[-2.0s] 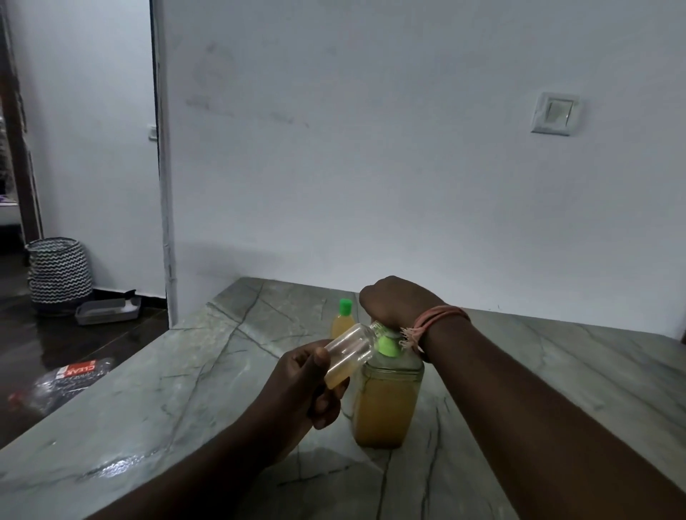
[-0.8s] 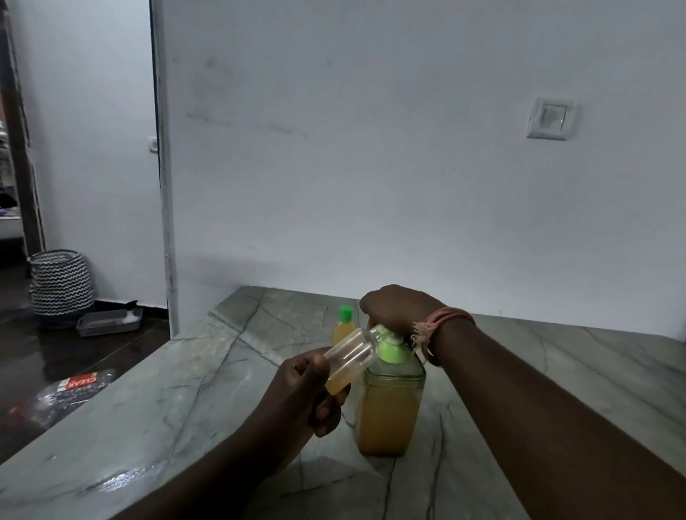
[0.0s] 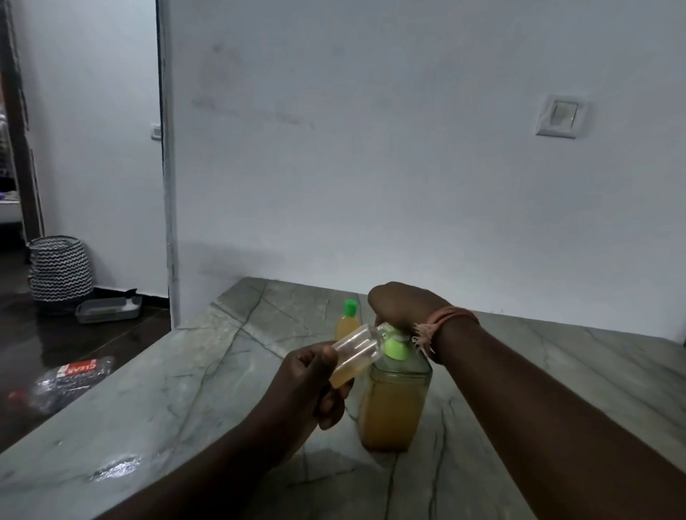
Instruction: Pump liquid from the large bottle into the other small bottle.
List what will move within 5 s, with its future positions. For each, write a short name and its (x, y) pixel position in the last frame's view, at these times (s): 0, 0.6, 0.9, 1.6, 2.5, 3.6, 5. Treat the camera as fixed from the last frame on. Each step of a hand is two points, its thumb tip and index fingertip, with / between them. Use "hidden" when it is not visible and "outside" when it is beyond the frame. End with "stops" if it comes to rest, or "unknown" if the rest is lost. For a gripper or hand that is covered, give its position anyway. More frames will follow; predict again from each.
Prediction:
right hand: (380, 302)/(378, 318) (373, 304)/(378, 324) (382, 304)/(386, 319) (364, 301)/(376, 320) (377, 303)/(377, 325) (397, 297)/(405, 313) (392, 279)/(402, 285)

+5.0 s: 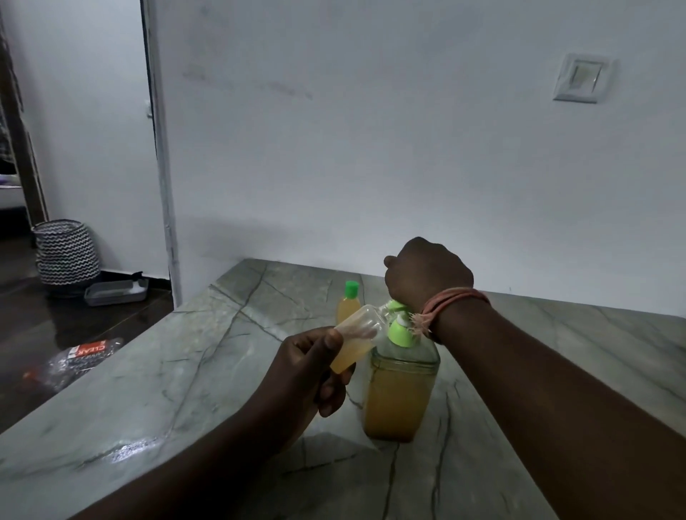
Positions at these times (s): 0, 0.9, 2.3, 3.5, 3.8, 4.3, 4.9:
right hand: (394, 258)/(404, 265) (384, 258)/(393, 260) (376, 259)/(393, 263) stops

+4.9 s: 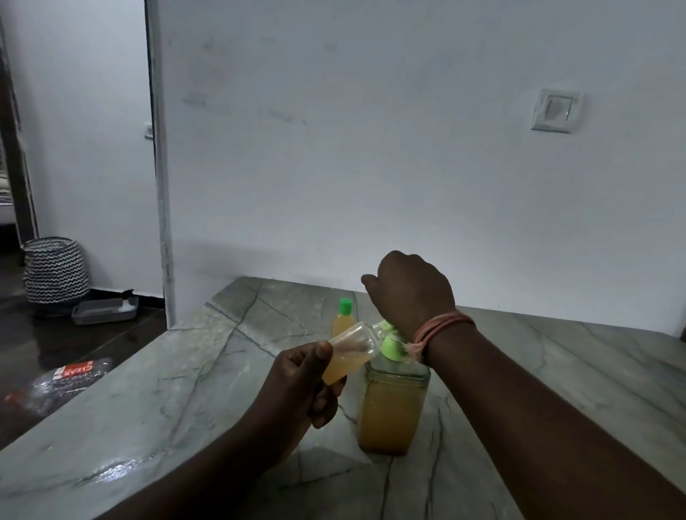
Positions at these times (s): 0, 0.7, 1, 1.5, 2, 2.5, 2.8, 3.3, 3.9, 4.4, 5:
right hand: (367, 274)/(388, 287) (361, 278)/(384, 287) (364, 274)/(387, 286) (365, 276)/(388, 289) (365, 276)/(382, 285) (365, 283)/(386, 292) (363, 268)/(379, 275) (362, 270)/(384, 279) (363, 280)/(387, 290) stops

